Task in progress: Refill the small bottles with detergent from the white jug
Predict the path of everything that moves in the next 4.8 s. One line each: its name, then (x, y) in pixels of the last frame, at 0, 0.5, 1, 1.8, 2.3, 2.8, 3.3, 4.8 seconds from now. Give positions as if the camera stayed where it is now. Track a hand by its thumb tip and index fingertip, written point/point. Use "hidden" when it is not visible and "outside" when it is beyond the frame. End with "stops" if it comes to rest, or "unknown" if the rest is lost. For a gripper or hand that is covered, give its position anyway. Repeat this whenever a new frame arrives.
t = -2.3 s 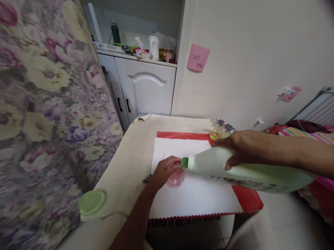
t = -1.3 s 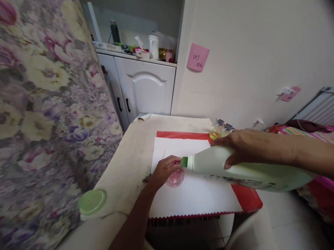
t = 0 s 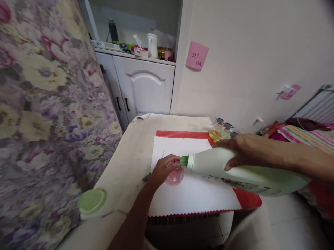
white detergent jug: (244, 171) (239, 183) (221, 159) (194, 146) stops
small pink bottle: (174, 175) (175, 174) (175, 173) (174, 171) (174, 172) (172, 173) (191, 181) (193, 180)
gray and green spray head: (147, 176) (147, 176) (147, 176) (147, 176) (147, 176) (156, 174) (154, 175) hidden
left hand: (180, 164)/(183, 162) (180, 163)/(183, 159) (177, 162)/(180, 157) (178, 167)/(178, 159) (177, 175)/(174, 156) (156, 170)/(157, 168) (153, 181)/(154, 168) unknown
right hand: (227, 166)/(214, 151) (227, 176)/(217, 158) (227, 154)/(225, 138) (202, 151)/(205, 144) (205, 181)/(209, 169) (167, 187)/(176, 160) (187, 191)/(193, 168) (190, 195)/(197, 168)

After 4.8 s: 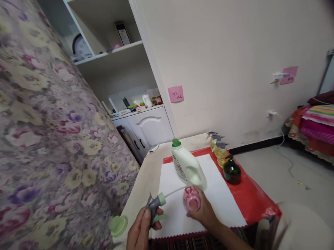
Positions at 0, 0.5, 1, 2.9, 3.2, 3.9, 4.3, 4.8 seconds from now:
small pink bottle: (192, 199) (191, 200) (192, 201) (193, 204) (193, 205) (194, 206) (197, 216) (198, 218)
gray and green spray head: hidden (161, 197) (184, 182) (187, 191) (185, 189) (184, 189) (183, 188) (183, 191)
right hand: (191, 215)/(194, 187) (191, 215)/(194, 187) (190, 216)/(194, 187) (192, 220)/(192, 190) (192, 220)/(192, 190) (194, 221)/(190, 190) (199, 232)/(191, 195) (201, 235)/(192, 200)

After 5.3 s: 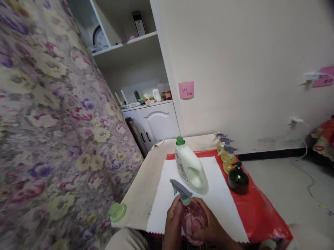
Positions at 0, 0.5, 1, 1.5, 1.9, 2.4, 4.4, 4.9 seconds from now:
small pink bottle: (194, 222) (193, 216) (190, 209) (191, 210) (191, 210) (191, 210) (187, 207) (185, 208)
left hand: (181, 201)/(187, 193) (186, 202)/(183, 192) (182, 201)/(183, 191) (187, 199)/(185, 189) (186, 200)/(183, 188) (188, 199)/(185, 191) (189, 216)/(185, 195) unknown
right hand: (194, 237)/(189, 202) (192, 228)/(190, 198) (186, 222)/(187, 194) (187, 222)/(188, 193) (187, 224)/(189, 193) (186, 221)/(188, 194) (187, 224)/(189, 195) (184, 222)/(190, 195)

